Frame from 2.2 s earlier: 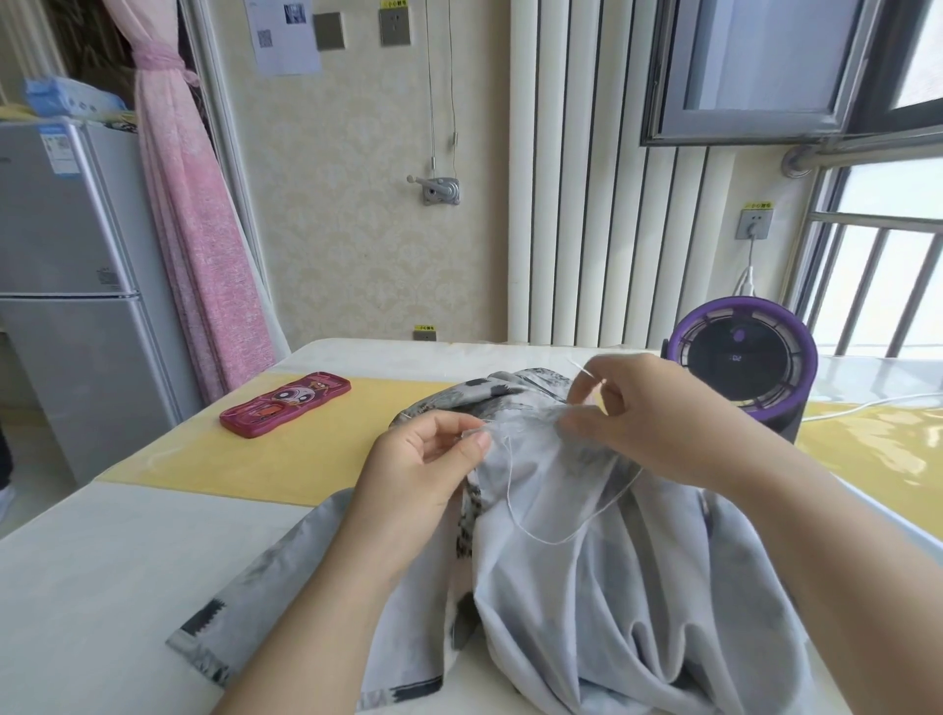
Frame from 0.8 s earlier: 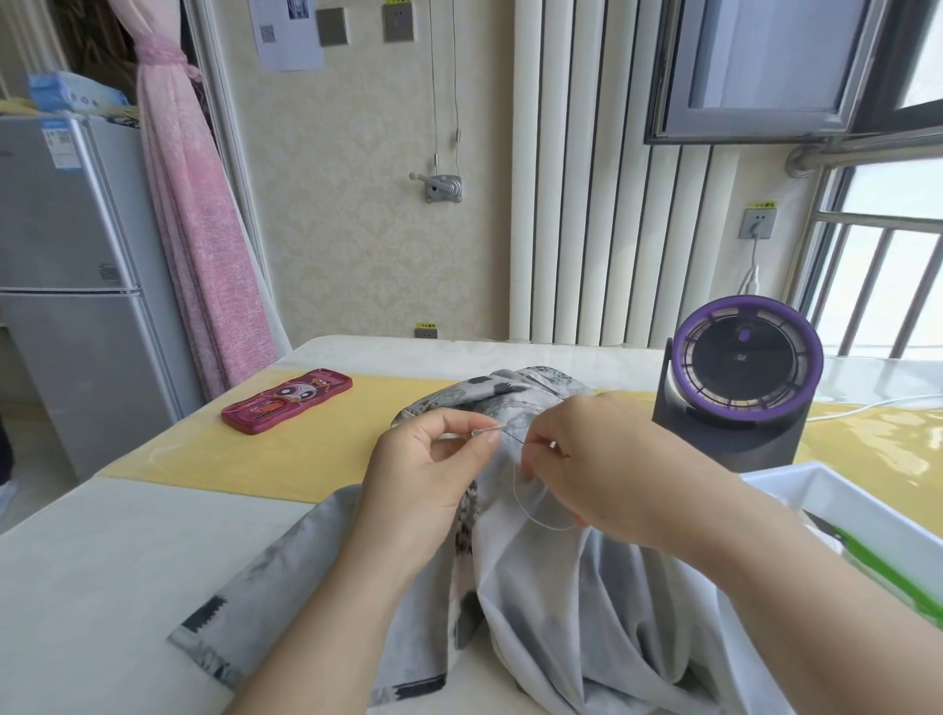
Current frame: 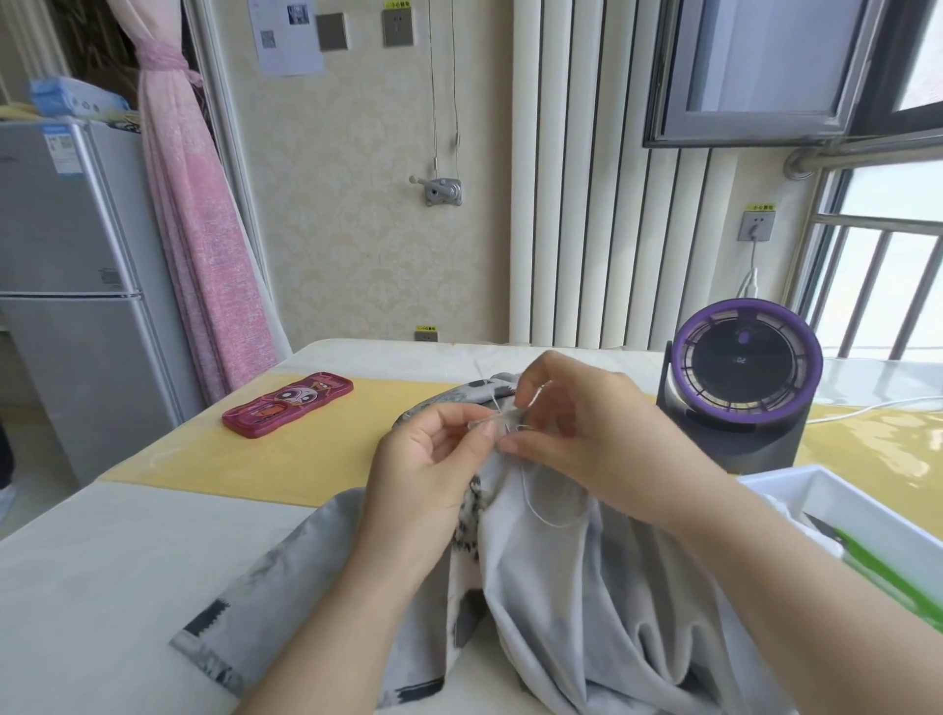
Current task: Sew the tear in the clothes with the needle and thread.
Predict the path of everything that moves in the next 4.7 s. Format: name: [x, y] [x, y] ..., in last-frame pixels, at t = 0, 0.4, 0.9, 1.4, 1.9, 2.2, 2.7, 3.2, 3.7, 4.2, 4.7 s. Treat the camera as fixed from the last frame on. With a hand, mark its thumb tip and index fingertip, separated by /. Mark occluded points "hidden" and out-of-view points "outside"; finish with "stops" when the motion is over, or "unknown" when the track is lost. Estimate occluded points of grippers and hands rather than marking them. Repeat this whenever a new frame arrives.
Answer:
sewing needle with white thread: [494, 401] [532, 377] [661, 310] [582, 334] [543, 382] [548, 380] [708, 276] [637, 302] [543, 364] [547, 371] [554, 399]
left hand: [493, 422]/[500, 416] [517, 433]/[519, 426] [499, 422]/[502, 417] [510, 431]/[509, 420] [514, 443]/[515, 425] [515, 443]/[518, 425] [485, 442]/[492, 429] [489, 438]/[499, 423] [496, 428]/[500, 411] [501, 451]/[498, 412] [522, 449]/[502, 419]
right hand: [485, 432]/[513, 408] [509, 391]/[509, 421] [637, 311]/[620, 336] [545, 351]/[544, 381] [546, 382]/[562, 398] [555, 377]/[572, 401] [692, 290]/[680, 293] [639, 294]/[613, 322] [557, 372]/[554, 387] [559, 374]/[560, 393] [569, 396]/[563, 421]

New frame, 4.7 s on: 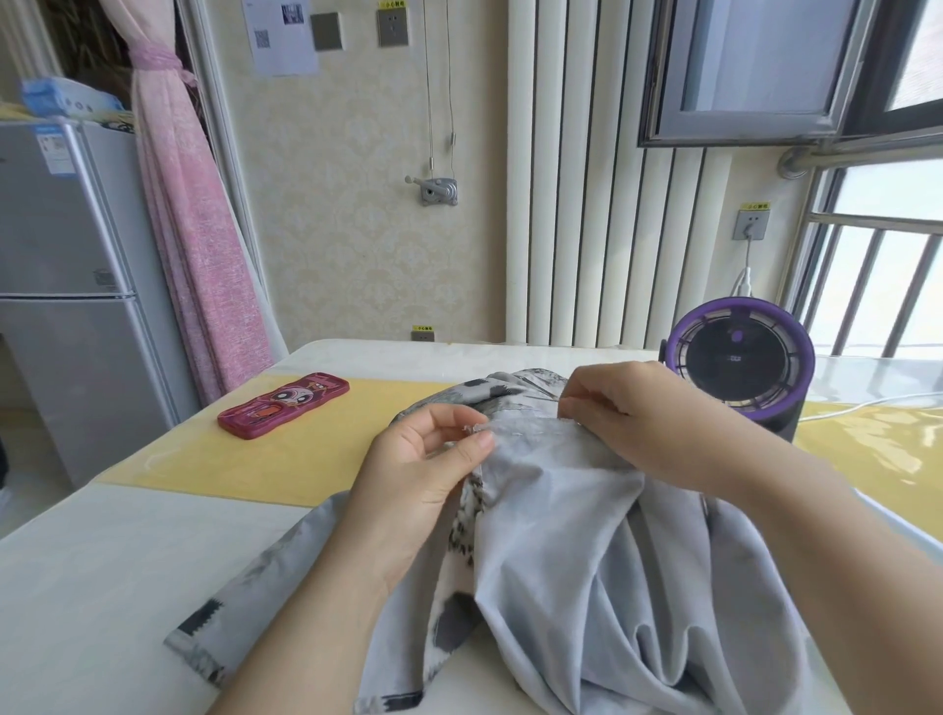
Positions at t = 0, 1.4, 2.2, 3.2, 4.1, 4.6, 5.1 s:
sewing needle with white thread: [548, 398] [525, 413] [478, 422] [517, 396] [492, 426] [493, 454] [514, 409]
left hand: [516, 448]/[496, 419] [498, 434]/[492, 403] [483, 424]/[475, 391] [472, 423]/[468, 398] [471, 422]/[460, 395] [463, 421]/[455, 396] [487, 431]/[481, 397]
right hand: [564, 395]/[557, 420] [545, 405]/[509, 415] [485, 430]/[474, 424] [516, 397]/[522, 415] [486, 414]/[509, 430] [501, 483]/[515, 479] [515, 430]/[531, 435]

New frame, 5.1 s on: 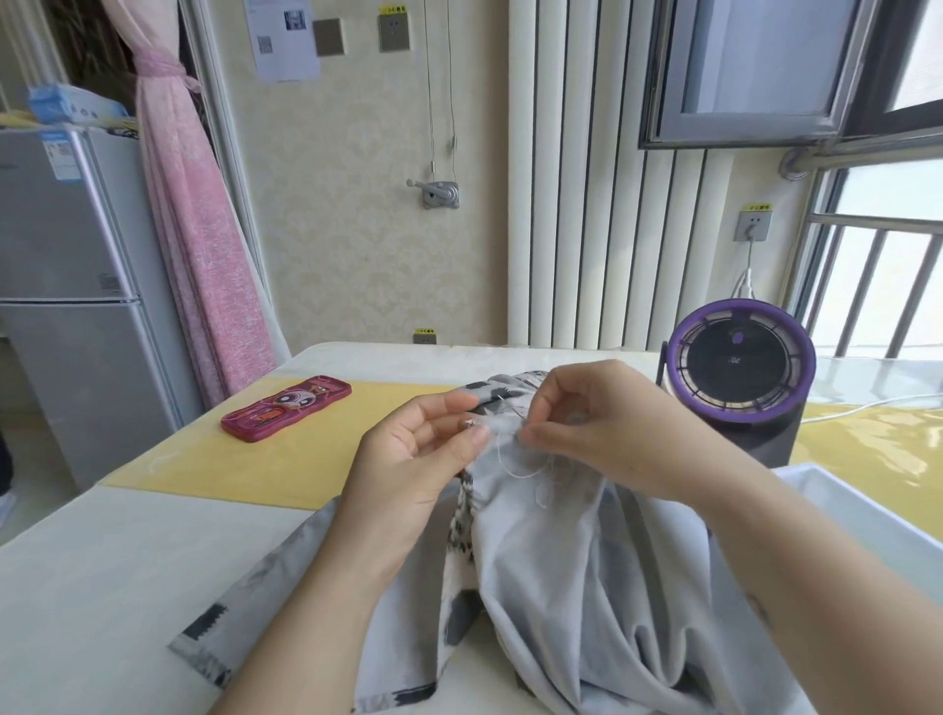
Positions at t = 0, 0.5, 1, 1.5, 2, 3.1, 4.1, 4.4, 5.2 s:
sewing needle with white thread: [514, 411] [512, 407] [495, 442] [488, 448] [493, 443] [505, 406] [528, 389] [601, 334] [556, 336]
left hand: [488, 433]/[481, 399] [482, 446]/[481, 417] [470, 428]/[464, 403] [470, 426]/[463, 400] [485, 427]/[495, 399] [506, 438]/[502, 405] [518, 447]/[519, 435] [508, 439]/[508, 431] [513, 429]/[511, 431]
right hand: [516, 432]/[532, 437] [517, 424]/[531, 428] [496, 434]/[514, 447] [501, 451]/[513, 464] [502, 442]/[510, 430] [495, 401]/[507, 446] [507, 409]/[516, 427] [593, 339]/[600, 343] [548, 341]/[543, 360]

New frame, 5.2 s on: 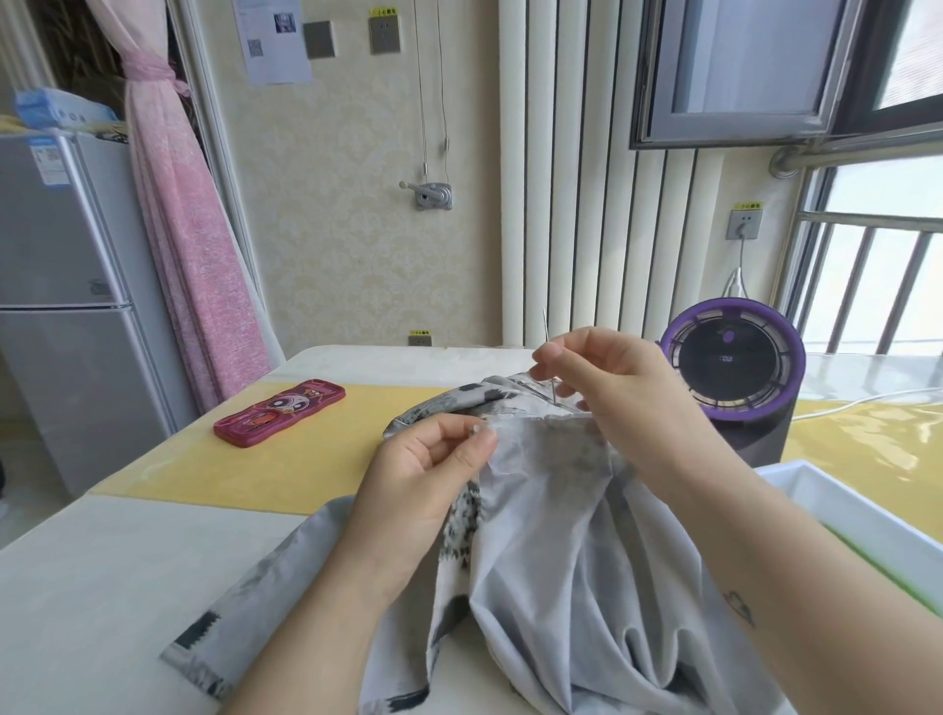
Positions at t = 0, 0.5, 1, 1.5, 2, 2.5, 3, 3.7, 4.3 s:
sewing needle with white thread: [547, 338] [479, 424] [511, 376] [480, 430] [468, 418] [473, 415] [502, 421] [600, 312] [621, 314]
left hand: [504, 432]/[502, 433] [471, 431]/[488, 424] [454, 414]/[479, 402] [460, 409]/[473, 423] [471, 417]/[472, 433] [474, 419]/[472, 435] [518, 449]/[508, 466] [482, 430]/[499, 433] [471, 423]/[486, 436]
right hand: [539, 343]/[534, 362] [476, 422]/[515, 441] [526, 369]/[527, 383] [484, 419]/[499, 447] [529, 381]/[502, 353] [553, 441]/[567, 438] [494, 423]/[511, 466] [595, 323]/[591, 327] [620, 322]/[612, 325]

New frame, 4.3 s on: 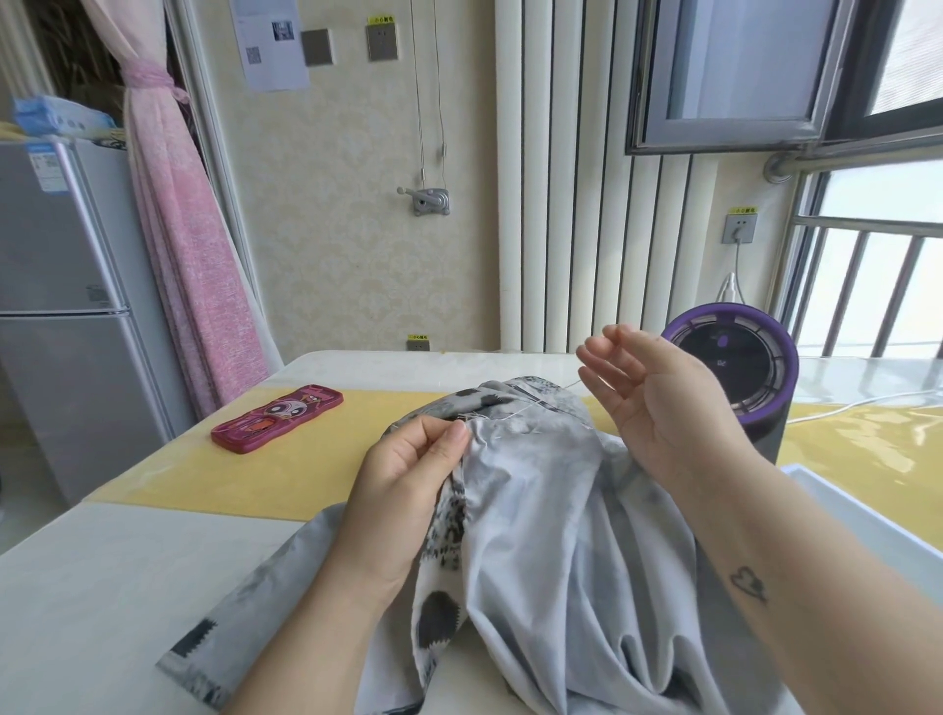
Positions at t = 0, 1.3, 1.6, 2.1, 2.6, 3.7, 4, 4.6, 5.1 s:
sewing needle with white thread: [616, 320] [527, 341] [587, 373] [688, 321] [549, 346] [492, 385] [498, 380] [516, 378] [521, 417]
left hand: [467, 428]/[482, 441] [462, 426]/[475, 439] [438, 430]/[448, 435] [404, 420]/[416, 434] [464, 431]/[476, 425] [450, 408]/[457, 412] [487, 429]/[482, 433] [510, 459]/[513, 446] [511, 457]/[514, 448]
right hand: [615, 328]/[607, 330] [541, 369]/[551, 385] [607, 330]/[591, 344] [649, 332]/[642, 328] [552, 344]/[538, 355] [492, 416]/[502, 444] [502, 409]/[498, 432] [539, 394]/[512, 390] [528, 396]/[512, 401]

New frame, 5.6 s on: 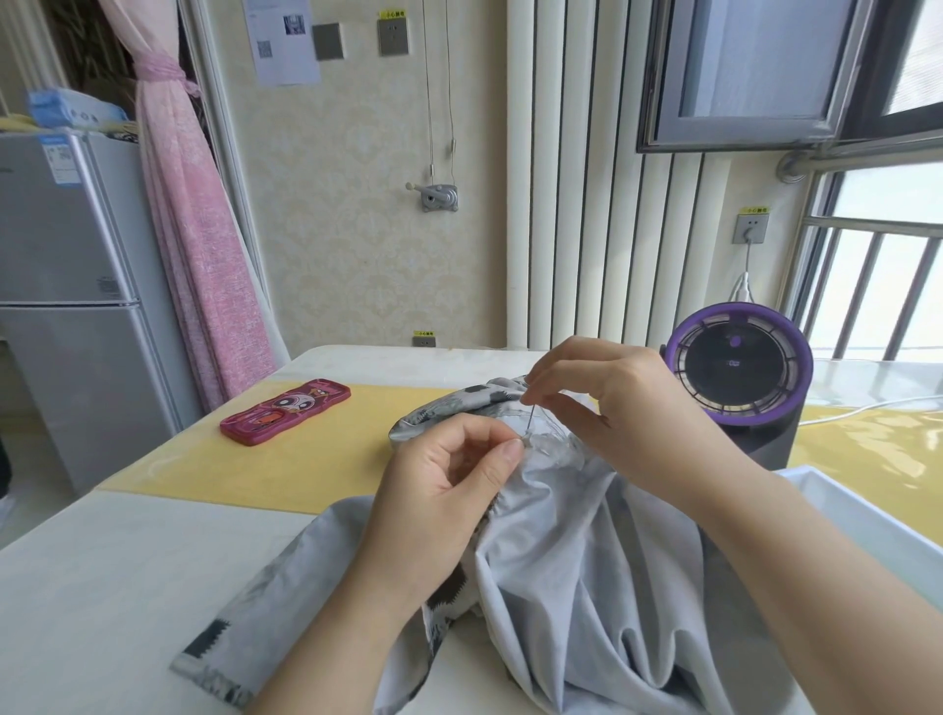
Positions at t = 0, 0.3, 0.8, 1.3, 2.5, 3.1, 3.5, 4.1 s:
sewing needle with white thread: [530, 419] [529, 419] [524, 425] [505, 420] [466, 406] [514, 380] [502, 393] [530, 348]
left hand: [522, 451]/[524, 445] [520, 449]/[523, 445] [522, 442]/[526, 451] [501, 431]/[507, 432] [455, 415]/[458, 416] [422, 415]/[427, 425] [468, 406]/[463, 413] [453, 410]/[464, 416]
right hand: [538, 393]/[521, 397] [538, 393]/[521, 399] [533, 398]/[514, 406] [538, 417]/[510, 418] [482, 390]/[486, 402] [508, 410]/[493, 423] [503, 409]/[513, 427] [525, 362]/[523, 380]

